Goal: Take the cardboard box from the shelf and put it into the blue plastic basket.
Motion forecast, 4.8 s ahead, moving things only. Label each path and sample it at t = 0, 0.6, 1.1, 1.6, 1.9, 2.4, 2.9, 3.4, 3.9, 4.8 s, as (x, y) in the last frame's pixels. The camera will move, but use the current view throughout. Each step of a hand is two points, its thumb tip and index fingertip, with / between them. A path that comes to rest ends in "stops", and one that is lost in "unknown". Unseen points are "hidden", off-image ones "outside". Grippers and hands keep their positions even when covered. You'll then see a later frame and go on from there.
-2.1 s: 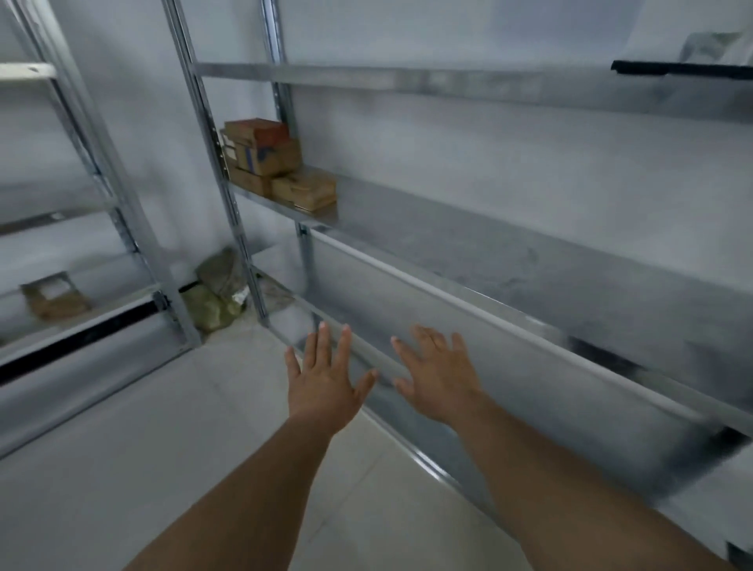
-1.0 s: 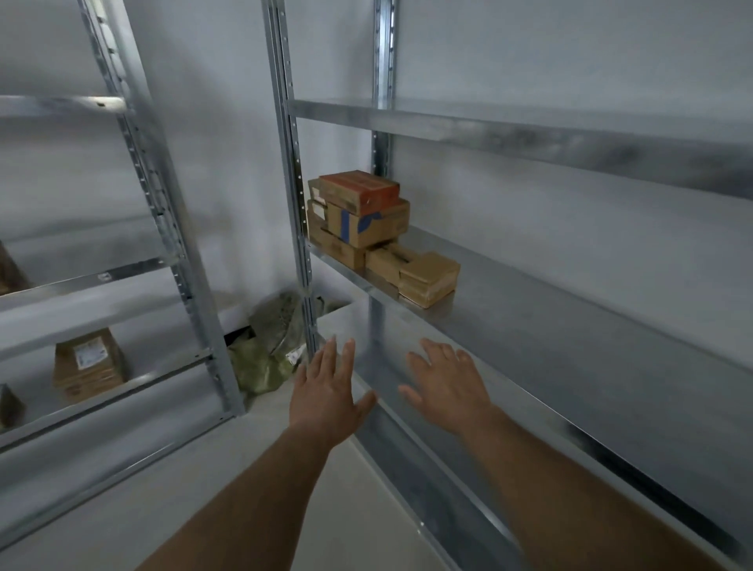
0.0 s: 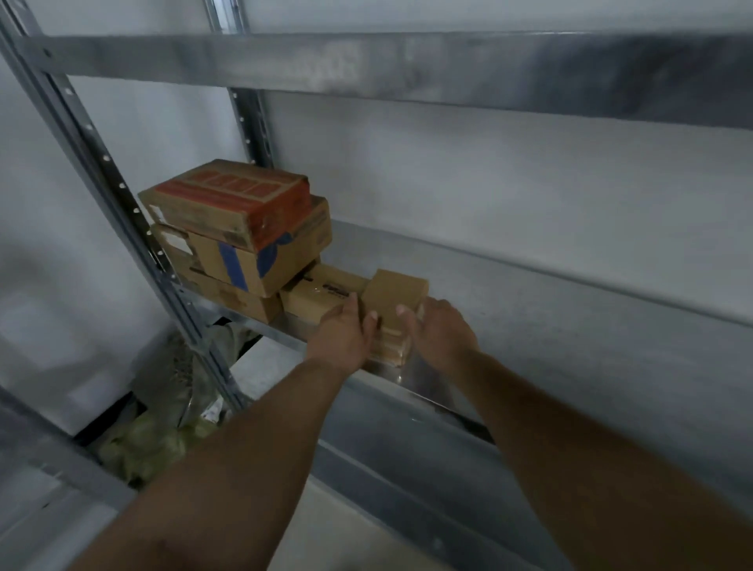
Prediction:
small brown cardboard box with green note: (391, 308) (408, 313) (467, 362) (596, 470) outside hidden hidden hidden hidden hidden
left hand: (372, 310)/(350, 292) (380, 333)/(387, 296) (436, 321)/(421, 342) (563, 435)/(592, 379) outside unknown
right hand: (400, 306)/(421, 310) (415, 338)/(448, 284) (488, 348)/(535, 345) (642, 496)/(650, 459) outside unknown

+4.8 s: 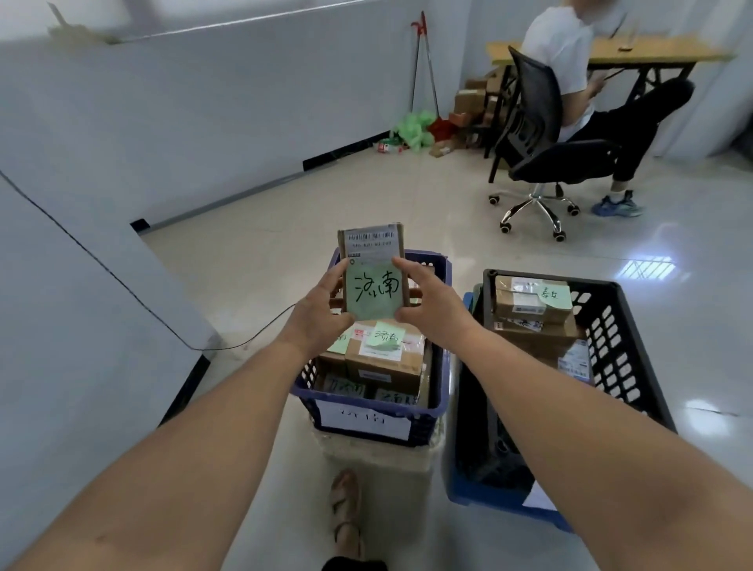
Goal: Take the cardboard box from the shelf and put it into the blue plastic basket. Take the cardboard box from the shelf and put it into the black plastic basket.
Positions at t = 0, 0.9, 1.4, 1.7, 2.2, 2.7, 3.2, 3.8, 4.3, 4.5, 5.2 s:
small brown cardboard box with green note: (373, 272) (356, 278) (356, 271) stops
left hand: (357, 315)/(350, 255) (337, 287)/(339, 259) (335, 273)/(341, 254) (331, 276)/(338, 255) (313, 303)/(300, 279) (218, 424)/(164, 403) outside unknown
right hand: (399, 313)/(394, 256) (359, 289)/(365, 263) (357, 280)/(364, 259) (358, 279)/(364, 254) (338, 290)/(325, 273) (238, 398)/(214, 357) outside unknown

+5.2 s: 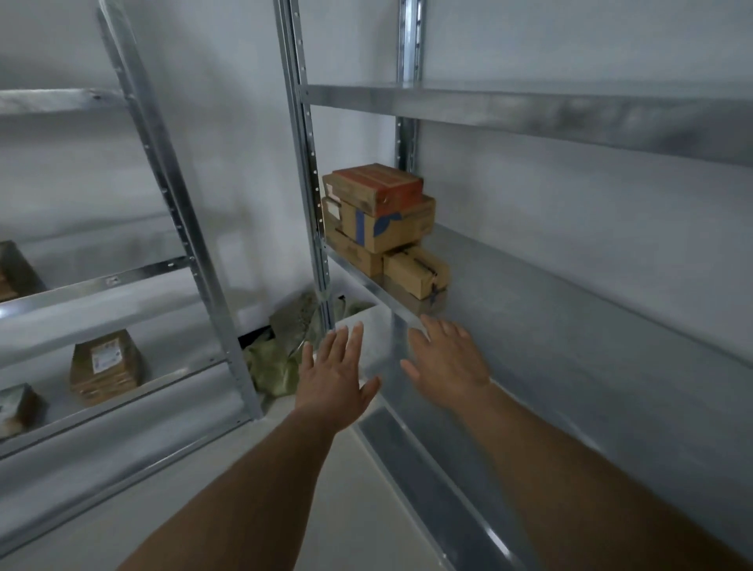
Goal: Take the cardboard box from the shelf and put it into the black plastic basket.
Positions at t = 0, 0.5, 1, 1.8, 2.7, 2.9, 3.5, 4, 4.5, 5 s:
flat cardboard box with red print: (376, 188) (376, 188) (375, 188) (410, 187) (504, 370) (577, 453) hidden hidden hidden hidden
left hand: (381, 366)/(356, 315) (329, 242)/(321, 205) (341, 169)/(332, 152) (356, 182)/(368, 163) (459, 296)/(483, 295) (519, 375)/(527, 372) outside unknown
right hand: (402, 355)/(411, 326) (370, 242)/(390, 229) (382, 175)/(410, 187) (393, 194)/(448, 165) (493, 397)/(512, 375) (574, 503)/(602, 533) unknown

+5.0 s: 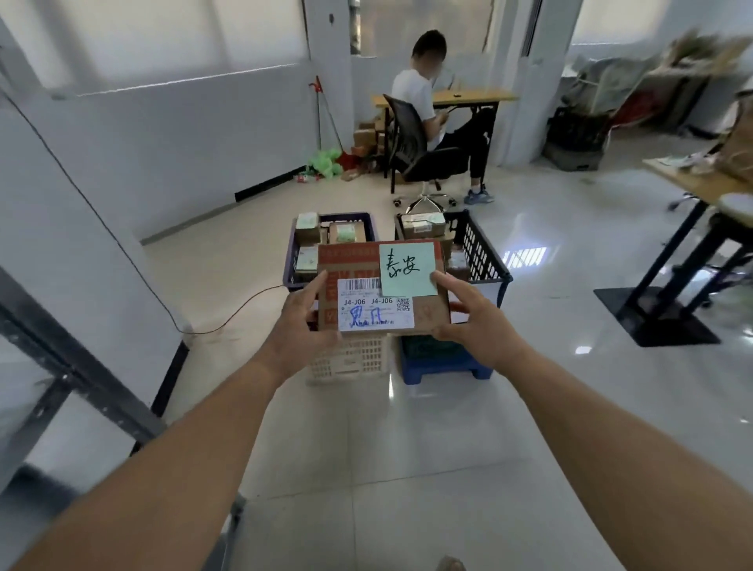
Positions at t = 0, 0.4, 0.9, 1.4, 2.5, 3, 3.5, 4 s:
flat cardboard box with red print: (382, 287) (469, 230) (438, 219) (432, 167) (449, 257) (435, 283) (432, 282) (438, 242)
left hand: (347, 328)/(339, 270) (438, 268)/(429, 221) (417, 246)/(408, 215) (417, 187)/(412, 163) (439, 267)/(427, 253) (424, 293)/(415, 281) (423, 292)/(418, 281) (431, 237)/(417, 232)
right hand: (432, 332)/(433, 273) (506, 268)/(504, 225) (467, 247)/(463, 217) (457, 192)/(455, 168) (473, 268)/(466, 258) (455, 288)/(450, 282) (457, 287)/(449, 282) (442, 236)/(439, 229)

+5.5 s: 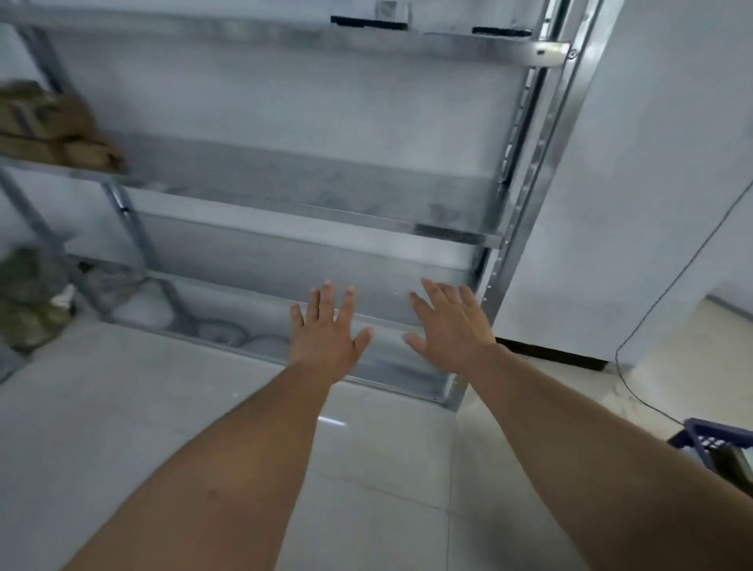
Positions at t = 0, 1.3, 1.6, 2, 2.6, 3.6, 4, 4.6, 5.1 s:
cardboard box with blue tape: (56, 117) (56, 117) (56, 117) (56, 117) (56, 117) (58, 122) (74, 109) (101, 138) (148, 168)
left hand: (369, 324)/(348, 281) (100, 198)/(69, 173) (37, 190)/(3, 164) outside outside (4, 98)/(17, 105) (18, 106)/(29, 88) (56, 86)/(81, 112) (114, 139)/(129, 137)
right hand: (402, 330)/(408, 286) (122, 179)/(110, 154) (69, 173)/(57, 149) (5, 154)/(0, 131) (41, 116)/(56, 110) (41, 103)/(63, 107) (50, 106)/(79, 93) (68, 84)/(90, 117) (119, 147)/(130, 144)

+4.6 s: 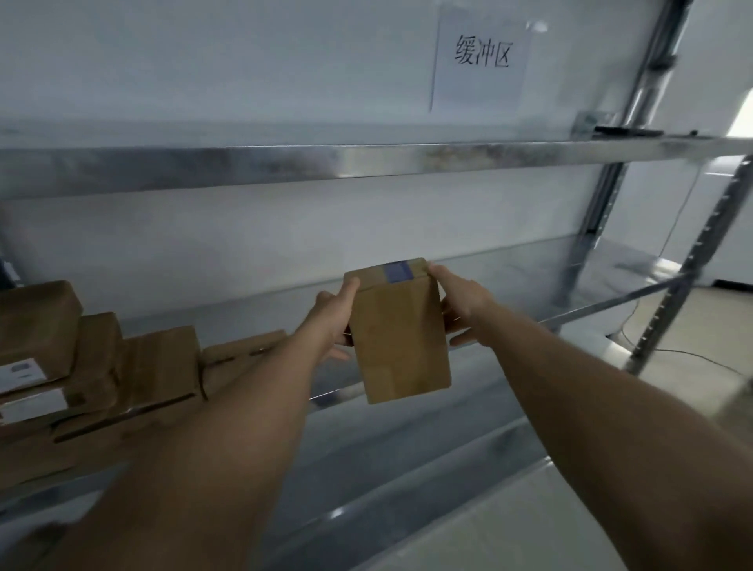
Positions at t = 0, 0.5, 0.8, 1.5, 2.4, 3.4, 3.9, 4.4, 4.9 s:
cardboard box with blue tape: (398, 331) (548, 340) (638, 320) outside outside outside outside outside outside
left hand: (356, 275)/(357, 303) (526, 321)/(516, 310) (635, 331)/(606, 303) outside outside outside outside outside outside
right hand: (431, 263)/(432, 304) (594, 328)/(587, 316) (687, 350)/(683, 331) outside outside outside outside outside outside

